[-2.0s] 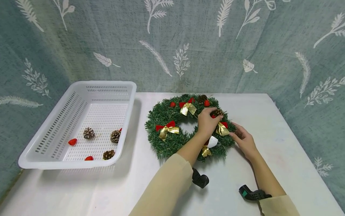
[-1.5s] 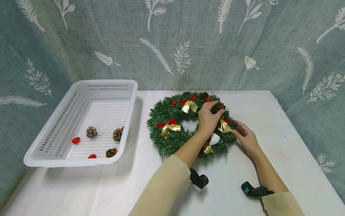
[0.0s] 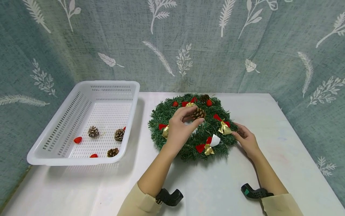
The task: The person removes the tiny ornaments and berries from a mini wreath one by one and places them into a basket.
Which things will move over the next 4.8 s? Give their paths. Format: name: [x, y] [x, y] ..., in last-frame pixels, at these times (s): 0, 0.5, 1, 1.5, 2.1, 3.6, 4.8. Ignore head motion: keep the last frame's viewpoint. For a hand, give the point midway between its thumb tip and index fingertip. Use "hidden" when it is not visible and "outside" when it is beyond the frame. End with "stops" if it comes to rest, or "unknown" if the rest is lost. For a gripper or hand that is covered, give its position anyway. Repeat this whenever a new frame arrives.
brown pine cone: [198, 114] [179, 112] [165, 110] [150, 109] [121, 108] [86, 119] [75, 155]
left hand: [196, 113] [177, 110] [162, 108] [146, 108] [118, 106] [79, 112] [99, 106]

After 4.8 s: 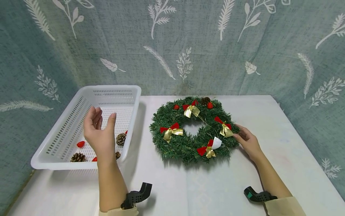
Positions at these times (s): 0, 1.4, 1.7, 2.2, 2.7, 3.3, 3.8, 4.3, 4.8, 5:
left hand: [101, 110] [149, 110] [159, 111] [169, 108] [173, 104] [172, 106] [173, 108] [172, 107] stops

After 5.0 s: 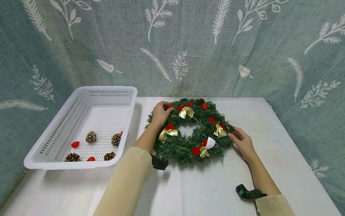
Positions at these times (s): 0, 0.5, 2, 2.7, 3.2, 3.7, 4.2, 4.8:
small red berry ornament: [171, 106] [174, 103] [171, 109] [157, 114] [151, 115] [143, 112] [125, 111] [95, 113]
left hand: [168, 106] [171, 103] [168, 108] [154, 113] [148, 115] [141, 112] [123, 111] [94, 112]

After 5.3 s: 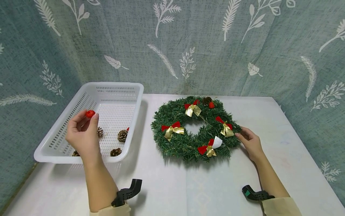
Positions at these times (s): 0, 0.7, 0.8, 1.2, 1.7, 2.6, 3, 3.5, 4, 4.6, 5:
small red berry ornament: [90, 114] [85, 117] [94, 121] [109, 148] stops
left hand: [88, 112] [84, 114] [84, 114] [87, 112] [101, 110] [124, 108] [129, 108] [136, 109] [148, 111] [169, 117] [178, 119]

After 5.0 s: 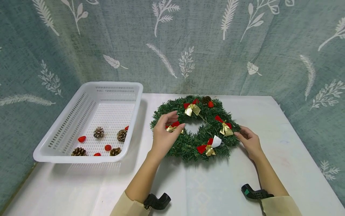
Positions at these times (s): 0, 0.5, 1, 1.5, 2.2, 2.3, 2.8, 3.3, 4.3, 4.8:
left hand: [177, 118] [183, 117] [190, 115] [195, 111] [197, 104] [197, 103] [195, 100] [198, 101] stops

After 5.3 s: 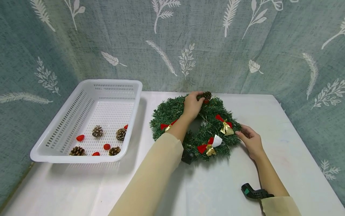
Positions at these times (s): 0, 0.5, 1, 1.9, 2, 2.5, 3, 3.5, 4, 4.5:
brown pine cone: [205, 96] [204, 100] [204, 101] [202, 106] [201, 106] [202, 103] [201, 101] [199, 102] [207, 98] [211, 94]
left hand: [200, 95] [198, 98] [196, 101] [197, 104] [197, 104] [199, 102] [199, 100] [197, 102] [205, 97] [209, 94]

